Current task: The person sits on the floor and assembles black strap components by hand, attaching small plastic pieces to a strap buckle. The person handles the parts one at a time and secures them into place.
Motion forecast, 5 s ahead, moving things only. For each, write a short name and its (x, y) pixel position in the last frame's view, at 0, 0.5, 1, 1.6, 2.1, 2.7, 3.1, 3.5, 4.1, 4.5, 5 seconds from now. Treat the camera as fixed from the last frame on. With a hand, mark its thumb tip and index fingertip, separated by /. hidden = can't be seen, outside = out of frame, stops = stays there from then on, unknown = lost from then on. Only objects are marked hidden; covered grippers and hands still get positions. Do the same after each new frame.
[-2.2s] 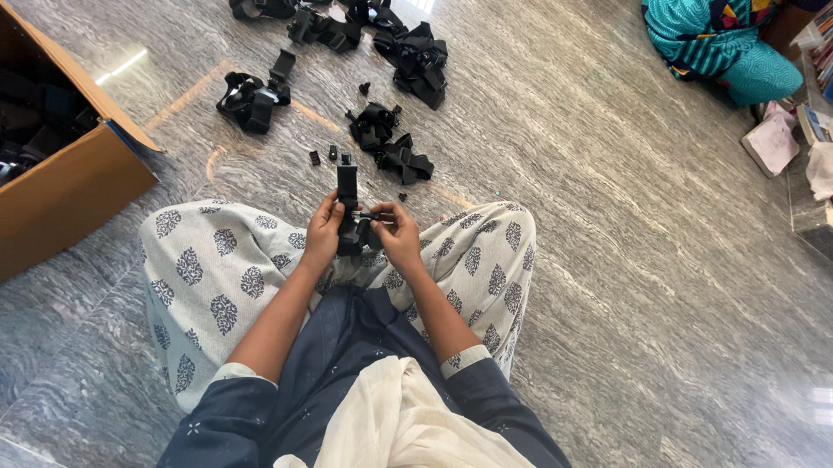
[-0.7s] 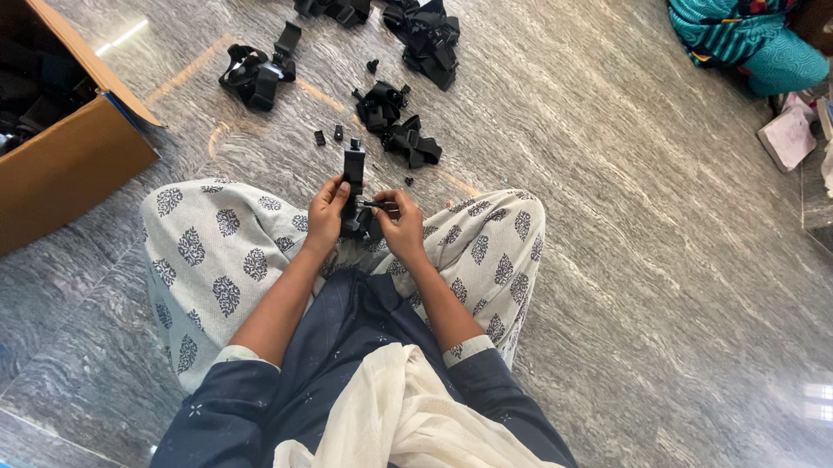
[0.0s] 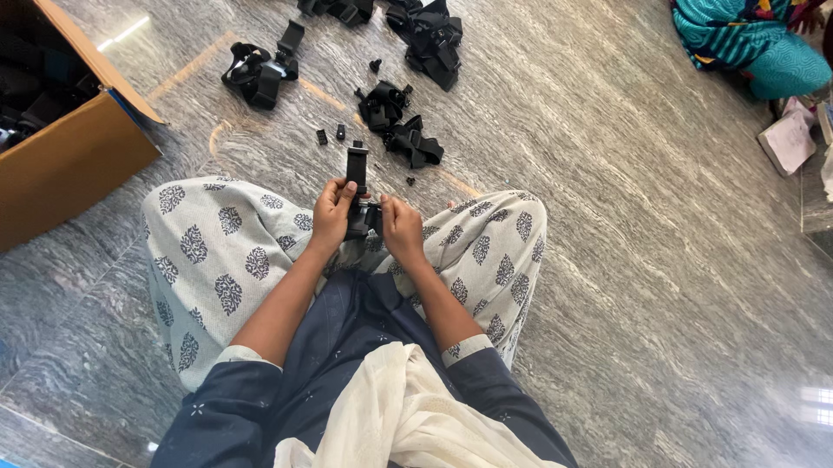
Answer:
black strap mount with phone clamp: (358, 198) (356, 195) (356, 197) (357, 199) (357, 200) (380, 219) (385, 214) stops
left hand: (352, 183)/(356, 185) (350, 182)/(355, 182) (351, 184)/(357, 182) (354, 186)/(357, 181) (346, 182)/(359, 188) (375, 208)/(382, 204) (388, 231)/(385, 193) (387, 229)/(382, 201) (392, 223)/(381, 208) (389, 223)/(387, 210) (381, 225)/(381, 217)
right hand: (383, 197)/(388, 214) (377, 206)/(381, 195) (378, 207)/(384, 197) (382, 201)/(378, 204) (398, 205)/(394, 196) (400, 194)/(389, 190) (406, 189)/(398, 193) (410, 189)/(404, 198) (420, 189)/(403, 189) (421, 187)/(402, 191) (400, 191)/(398, 191)

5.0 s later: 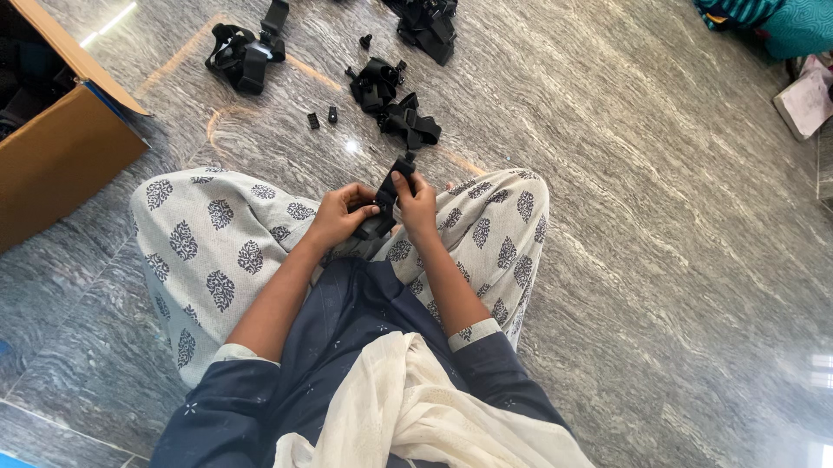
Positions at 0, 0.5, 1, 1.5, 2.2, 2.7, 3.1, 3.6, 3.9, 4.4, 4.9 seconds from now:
black strap mount with phone clamp: (384, 203) (383, 203) (381, 202) (366, 187) (355, 180) stops
left hand: (376, 210)/(376, 202) (375, 209)/(378, 186) (374, 208)/(376, 188) (365, 193)/(362, 169) (355, 180)/(344, 157) (356, 184)/(348, 161) stops
right hand: (395, 175)/(393, 175) (387, 174)/(386, 169) (387, 176)/(381, 167) (393, 172)/(388, 169) (394, 180)/(389, 178) (389, 187)/(385, 174) (387, 186)/(383, 176) (383, 187)/(380, 179) stops

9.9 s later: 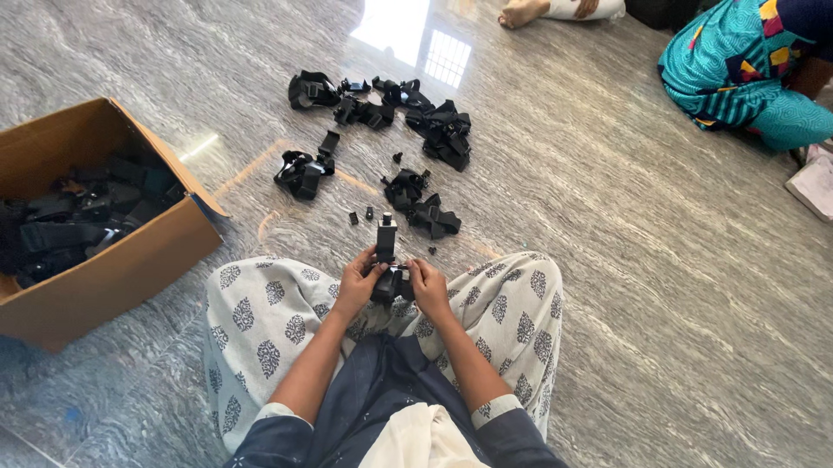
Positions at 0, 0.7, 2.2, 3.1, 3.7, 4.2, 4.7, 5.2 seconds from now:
black strap mount with phone clamp: (387, 264) (385, 262) (387, 263) (387, 262) (394, 251) stops
small black thumbscrew: (407, 266) (407, 265) (408, 264) (409, 267) (415, 251) (417, 245) stops
left hand: (386, 264)/(382, 245) (385, 262)/(379, 240) (389, 263)/(384, 242) (387, 261)/(382, 241) (393, 248)/(389, 229) (395, 245)/(391, 228) (393, 246)/(387, 230) (390, 247)/(383, 232)
right hand: (410, 261)/(407, 267) (404, 265)/(409, 262) (409, 259)/(413, 266) (407, 271)/(413, 264) (415, 255)/(419, 250) (417, 246)/(421, 237) stops

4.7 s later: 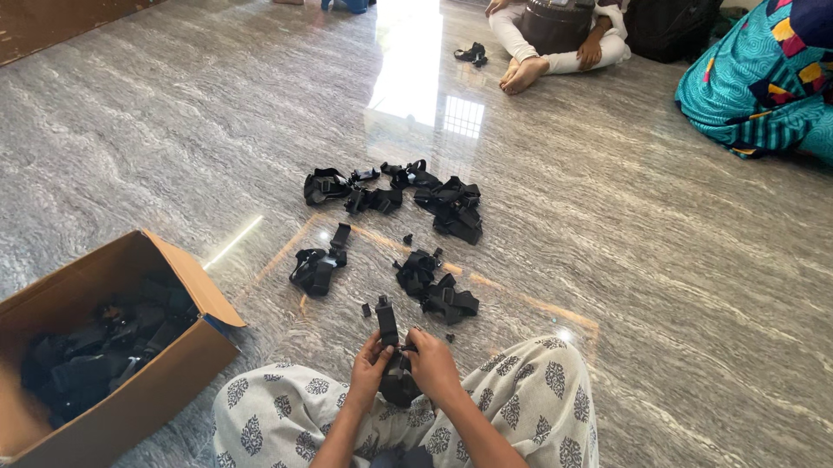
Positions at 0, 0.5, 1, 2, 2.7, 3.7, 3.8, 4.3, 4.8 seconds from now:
black strap mount with phone clamp: (393, 351) (392, 352) (390, 352) (386, 345) (387, 367) (386, 367) (385, 365) (380, 365) (398, 368)
small black thumbscrew: (407, 347) (408, 347) (408, 347) (399, 345) (402, 362) (396, 370) (396, 368) (399, 363) hidden
left hand: (390, 349)/(385, 329) (389, 349)/(383, 331) (386, 349)/(381, 330) (381, 342)/(377, 322) (385, 370)/(383, 345) (376, 357)/(385, 348) (376, 357)/(384, 347) (371, 355)/(381, 346) (388, 363)/(397, 353)
right hand: (407, 353)/(411, 343) (411, 355)/(411, 345) (416, 353)/(410, 344) (405, 347)/(402, 340) (401, 358)/(408, 362) (400, 370)/(400, 364) (400, 373)/(398, 365) (403, 368)/(402, 362) (409, 349)/(411, 339)

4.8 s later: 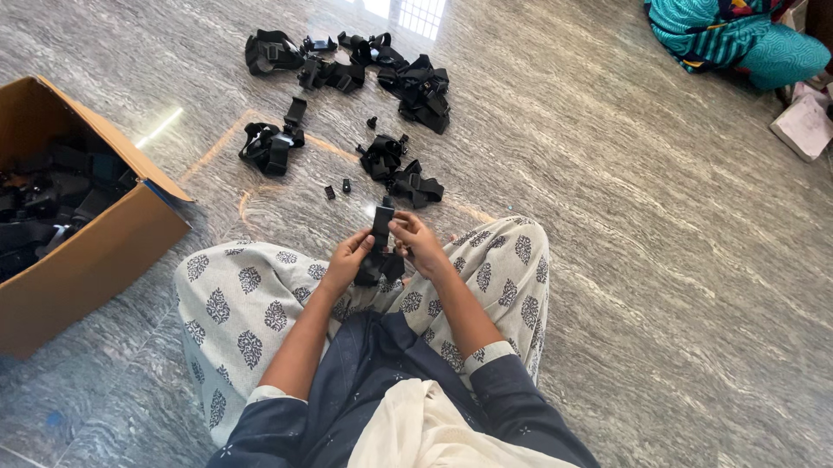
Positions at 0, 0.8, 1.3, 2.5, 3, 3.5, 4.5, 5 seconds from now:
black strap mount with phone clamp: (380, 243) (393, 243) (388, 244) (383, 245) (383, 245) (379, 244) (362, 236) (364, 236)
small black thumbscrew: hidden hidden hidden (400, 239) (398, 234) (391, 233) (379, 233) (381, 231)
left hand: (371, 238)/(379, 230) (389, 253)/(382, 231) (390, 251)/(382, 235) (368, 235)/(380, 230) (371, 236)/(386, 234) (364, 234)/(378, 232) (348, 225)/(356, 221) (352, 226)/(359, 222)
right hand: (393, 225)/(393, 217) (390, 225)/(393, 217) (384, 228)/(391, 219) (400, 226)/(411, 216) (397, 223)/(409, 211) (392, 222)/(400, 214) (386, 236)/(383, 231) (387, 237)/(386, 221)

